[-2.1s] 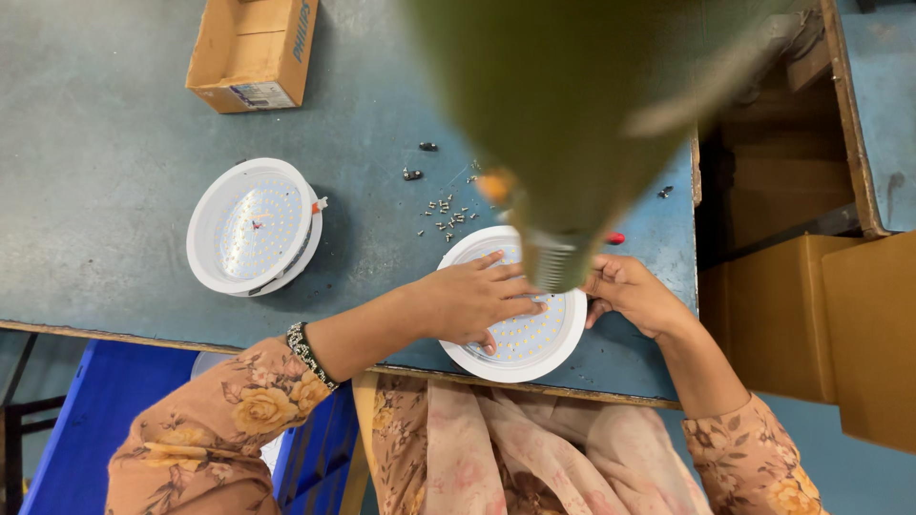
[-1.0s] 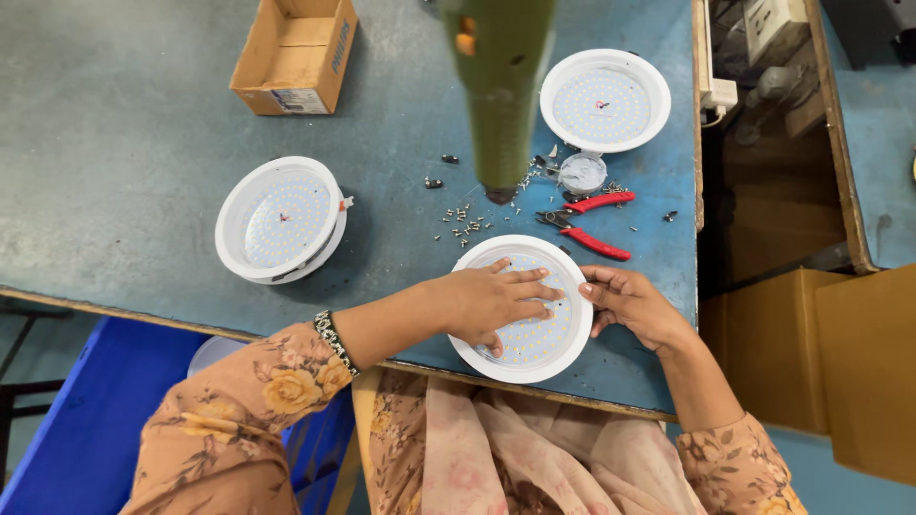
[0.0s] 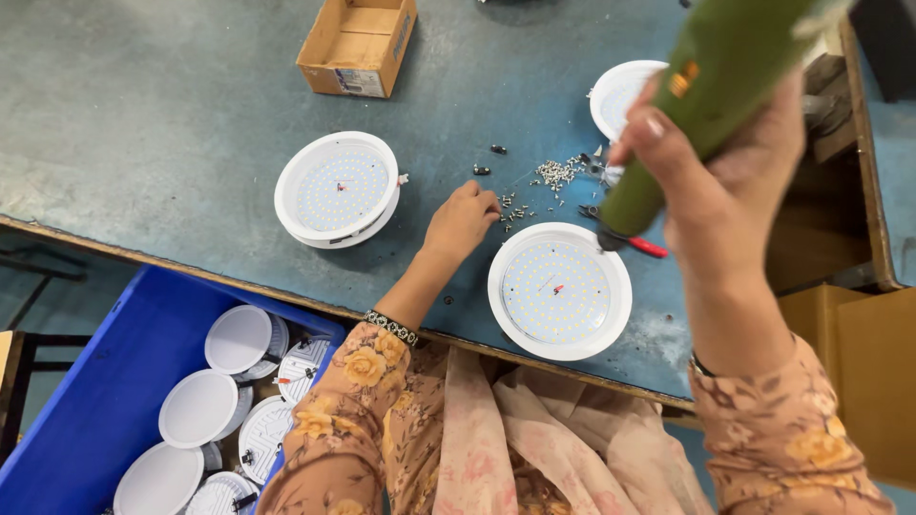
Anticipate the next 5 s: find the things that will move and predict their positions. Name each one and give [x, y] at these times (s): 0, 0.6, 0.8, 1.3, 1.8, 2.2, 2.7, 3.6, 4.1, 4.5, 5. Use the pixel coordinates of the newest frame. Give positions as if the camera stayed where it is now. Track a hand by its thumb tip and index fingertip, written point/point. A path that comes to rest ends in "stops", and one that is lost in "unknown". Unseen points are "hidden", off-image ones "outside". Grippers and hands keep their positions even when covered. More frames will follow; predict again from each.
green electric screwdriver: [701, 100] [843, 260] [834, 284] [802, 255] [791, 241] [792, 242] [763, 233] [756, 246] [767, 225] [793, 257] [763, 282]
left hand: [496, 219]/[493, 210] [504, 205]/[506, 199] [510, 212]/[507, 201] [586, 287]/[594, 280] [594, 293]/[609, 254] [596, 295]/[608, 250] [595, 289]/[608, 241] [589, 275]/[604, 234] [495, 220]/[490, 216] [495, 210]/[490, 201] [554, 296]/[560, 292]
right hand: [646, 117]/[710, 48] [798, 252]/[859, 211] [783, 283]/[840, 246] [820, 258]/[797, 221] [862, 295]/[745, 232] [829, 288]/[735, 224] [763, 274]/[701, 221] [726, 272]/[689, 230] [760, 275]/[697, 232] [833, 299]/[739, 255] [898, 353]/[736, 274]

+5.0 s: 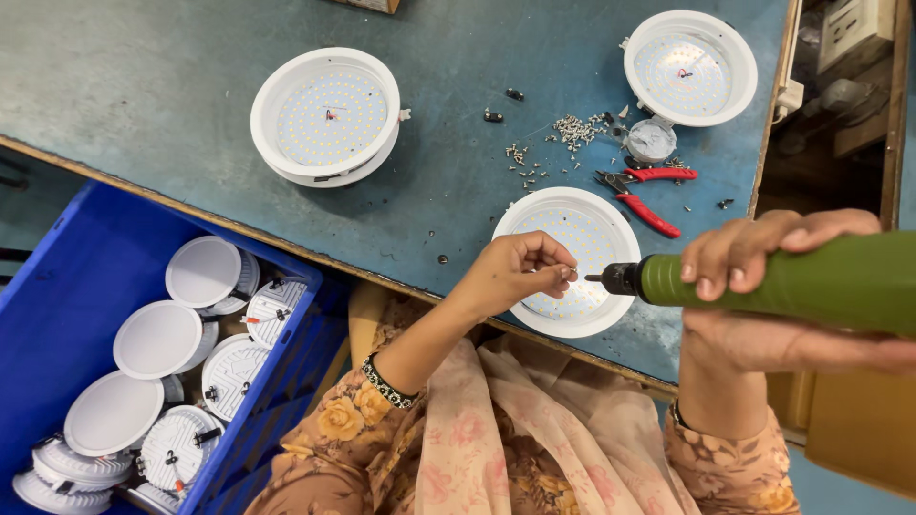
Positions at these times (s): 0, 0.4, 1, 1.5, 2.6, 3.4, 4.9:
green electric screwdriver: [780, 276] [769, 277] [746, 294] [756, 310] [784, 323] [768, 324] [732, 320]
small silver screw: [568, 275] [568, 277] [561, 294] hidden [588, 300] [576, 306] [548, 308]
left hand: [561, 267]/[567, 264] [561, 273]/[569, 270] [558, 295]/[571, 255] [563, 312]/[577, 295] [584, 298]/[591, 283] [569, 305]/[589, 265] [513, 296]/[515, 260]
right hand: outside/[777, 270] outside/[781, 269] [869, 378]/[710, 286] [888, 406]/[739, 292] outside/[794, 311] [915, 426]/[752, 309] [853, 398]/[703, 303]

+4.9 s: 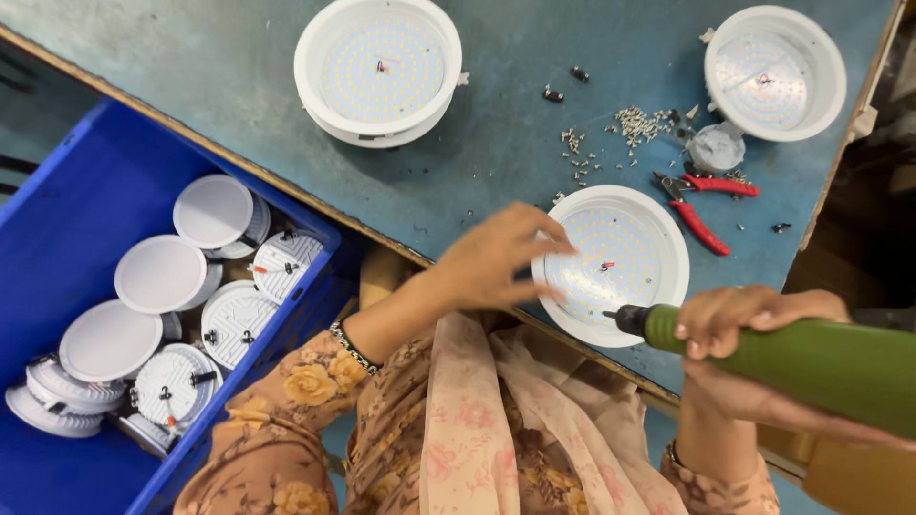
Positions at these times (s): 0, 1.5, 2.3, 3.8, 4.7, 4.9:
green electric screwdriver: [787, 358] [857, 335] [826, 193] [786, 135] [888, 194] [911, 211]
small silver screw: hidden [628, 272] [616, 218] [617, 225] hidden hidden
left hand: [553, 292]/[563, 254] [622, 276]/[623, 265] [613, 215]/[643, 166] [597, 215]/[586, 199] [631, 217]/[637, 220] [646, 218]/[634, 220]
right hand: [906, 462]/[758, 334] outside/[871, 319] [862, 261]/[754, 173] [826, 194]/[708, 148] outside/[829, 192] outside/[838, 209]

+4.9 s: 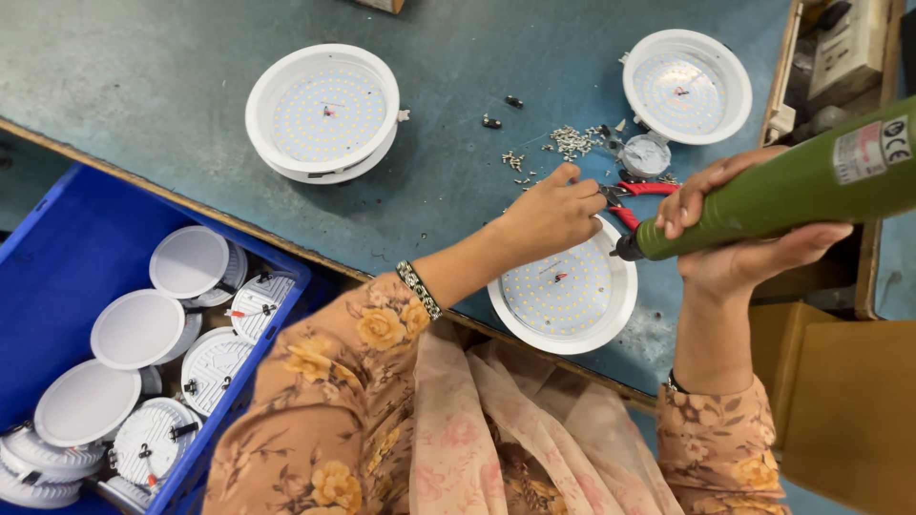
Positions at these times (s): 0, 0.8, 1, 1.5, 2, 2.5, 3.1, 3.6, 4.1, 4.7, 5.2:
green electric screwdriver: [780, 190] [775, 212] [765, 216] [764, 214] [738, 180] [718, 157] [702, 152] [704, 143] [713, 154] [717, 164] [706, 164]
small silver screw: hidden [584, 239] [583, 241] [581, 240] [569, 233] [565, 235] [565, 236] [576, 239] [582, 241] hidden hidden
left hand: [587, 228]/[577, 231] [580, 243]/[583, 223] [578, 239]/[579, 216] [576, 242]/[580, 213] [569, 233]/[583, 196] [566, 233]/[581, 195] [565, 231]/[577, 200] [561, 235]/[552, 224] [569, 237]/[566, 218] stops
right hand: [850, 252]/[730, 197] outside/[757, 207] outside/[759, 205] outside/[760, 205] [791, 233]/[687, 175] [757, 206]/[656, 168] [745, 198]/[646, 164] [747, 189]/[640, 166] [761, 206]/[655, 176] [776, 204]/[665, 181] [766, 211]/[643, 185]

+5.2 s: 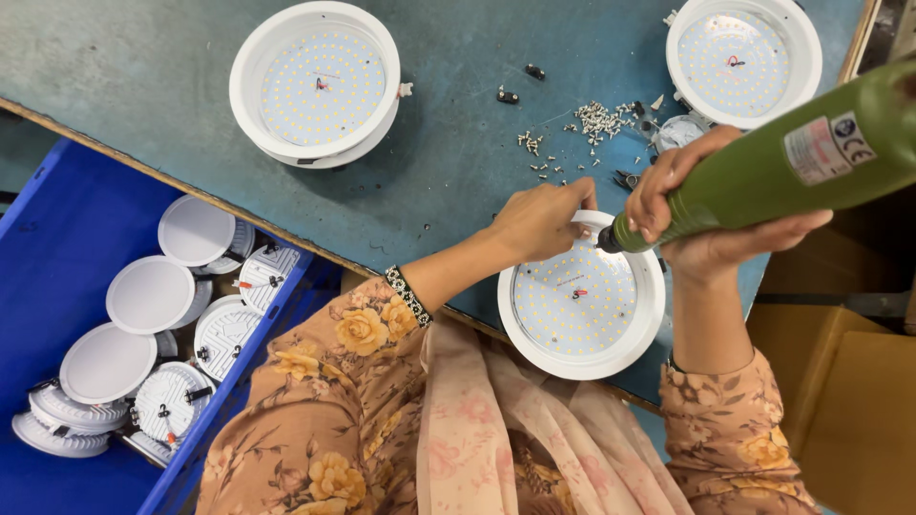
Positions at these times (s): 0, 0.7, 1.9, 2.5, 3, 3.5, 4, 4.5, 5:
green electric screwdriver: [766, 169] [835, 264] [828, 256] [794, 263] [742, 246] [715, 206] [699, 194] [696, 184] [678, 221]
round white LED light housing: [581, 295] [590, 285] [590, 285] [590, 285] [590, 285] [590, 285] [590, 285] [588, 290] [577, 332]
small silver screw: hidden hidden [586, 237] [584, 252] [546, 261] [538, 258] [526, 272] hidden hidden
left hand: [586, 232]/[585, 211] [537, 138]/[524, 131] [575, 239]/[580, 229] [578, 254]/[578, 245] [538, 265]/[542, 261] [528, 267]/[531, 262] [531, 249]/[522, 225] [554, 231]/[557, 216] [554, 236]/[562, 231]
right hand: [840, 237]/[682, 186] outside/[816, 239] outside/[810, 237] outside/[798, 243] [809, 320]/[674, 220] [755, 276]/[639, 203] [745, 259]/[629, 193] [750, 250]/[630, 195] [716, 288]/[610, 211]

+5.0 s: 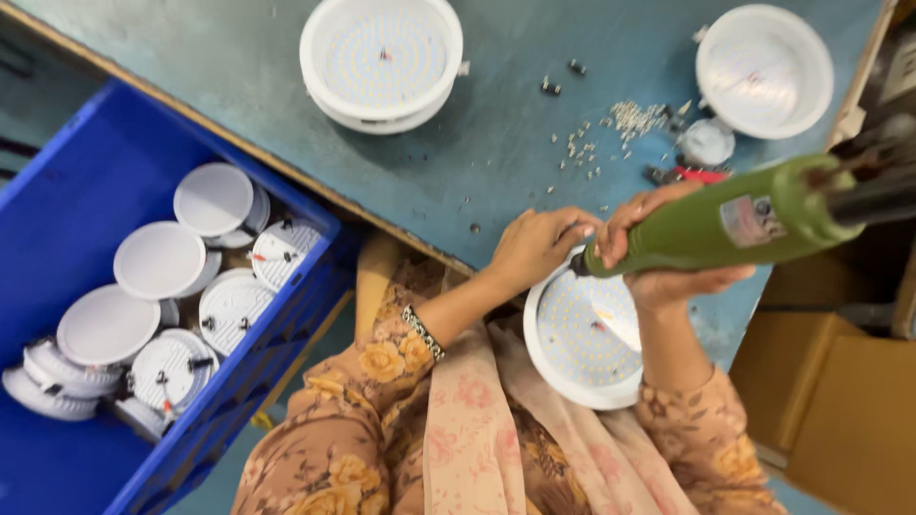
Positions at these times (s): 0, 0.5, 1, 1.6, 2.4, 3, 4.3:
green electric screwdriver: [723, 223] [792, 243] [784, 259] [769, 252] [741, 231] [743, 252] [719, 253]
round white LED light housing: [598, 328] [608, 338] [616, 312] stops
left hand: [587, 234]/[593, 232] [597, 274]/[597, 260] [597, 252]/[599, 239] [599, 247]/[602, 239] [595, 238]/[597, 242] [599, 242]/[600, 239] [602, 241]/[602, 244]
right hand: [758, 282]/[654, 212] outside/[751, 231] [890, 339]/[729, 245] [873, 321]/[724, 239] [664, 213]/[690, 212] [863, 322]/[713, 233] [806, 304]/[690, 236]

